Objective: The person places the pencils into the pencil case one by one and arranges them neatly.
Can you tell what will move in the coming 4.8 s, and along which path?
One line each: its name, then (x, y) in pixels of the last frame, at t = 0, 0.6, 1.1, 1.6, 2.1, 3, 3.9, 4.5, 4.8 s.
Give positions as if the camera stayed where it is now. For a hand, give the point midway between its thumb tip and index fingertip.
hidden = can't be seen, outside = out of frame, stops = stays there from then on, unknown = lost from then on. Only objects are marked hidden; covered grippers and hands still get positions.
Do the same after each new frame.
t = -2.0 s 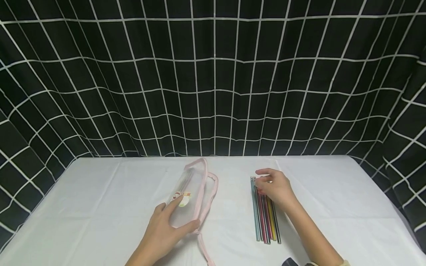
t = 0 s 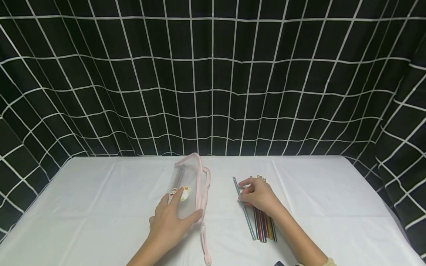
teal striped pencil: (244, 208) (243, 208) (243, 207) (243, 206) (243, 203) (230, 193) (219, 187) (214, 188) (214, 187)
right hand: (246, 186) (244, 189) (246, 188) (247, 187) (247, 185) (237, 177) (230, 171) stops

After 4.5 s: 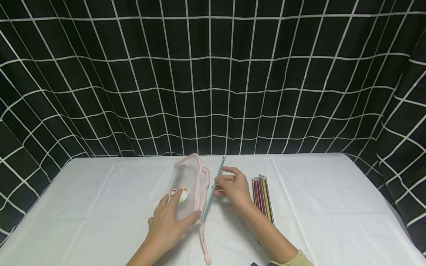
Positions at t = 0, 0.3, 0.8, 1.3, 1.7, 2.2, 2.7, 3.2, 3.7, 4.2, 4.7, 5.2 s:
teal striped pencil: (214, 187) (214, 187) (210, 189) (203, 192) (200, 194) hidden hidden hidden hidden hidden hidden hidden
right hand: (228, 170) (228, 170) (225, 172) (217, 175) (213, 177) (215, 176) (225, 175) (234, 174) (245, 172) (252, 170) (256, 170) (254, 173)

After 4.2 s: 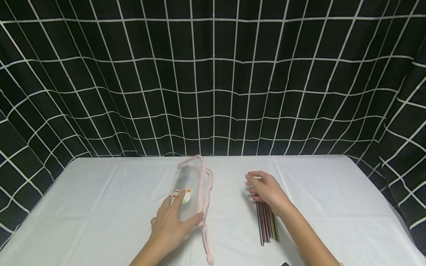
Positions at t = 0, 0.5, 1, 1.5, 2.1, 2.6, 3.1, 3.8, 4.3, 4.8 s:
black striped pencil: (258, 212) (258, 212) (257, 213) (254, 213) (252, 213) (250, 213) (251, 211) (250, 208) (246, 198) (236, 191)
right hand: (254, 171) (258, 171) (256, 174) (253, 182) (253, 190) (252, 190) (254, 189) (253, 187) (251, 179) (243, 172)

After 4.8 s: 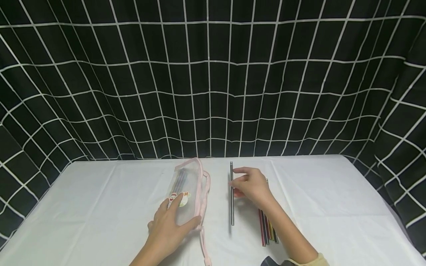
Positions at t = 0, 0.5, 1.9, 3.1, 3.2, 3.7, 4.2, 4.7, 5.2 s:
black striped pencil: (232, 193) (220, 189) (204, 192) hidden hidden hidden hidden hidden hidden
right hand: (240, 174) (230, 170) (218, 174) (219, 177) (221, 177) (229, 176) (245, 175) (256, 171) (258, 172)

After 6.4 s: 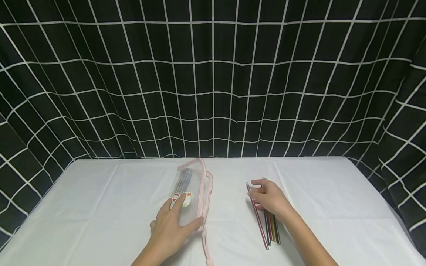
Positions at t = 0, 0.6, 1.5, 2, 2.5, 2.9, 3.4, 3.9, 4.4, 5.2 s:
red striped pencil: (257, 215) (254, 216) (253, 216) (254, 214) (252, 212) (250, 207) (243, 201) (231, 195) (218, 192) (209, 193)
right hand: (256, 183) (254, 191) (254, 194) (254, 192) (253, 191) (253, 186) (247, 181) (238, 176) (229, 173) (224, 172)

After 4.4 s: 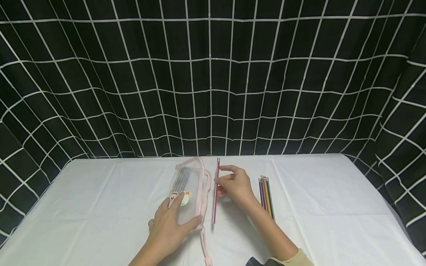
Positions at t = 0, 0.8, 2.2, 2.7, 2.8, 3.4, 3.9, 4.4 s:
red striped pencil: (216, 191) (207, 191) hidden hidden hidden hidden hidden hidden
right hand: (227, 171) (222, 170) (222, 177) (237, 175) (242, 173) (257, 169) (262, 170) (263, 172)

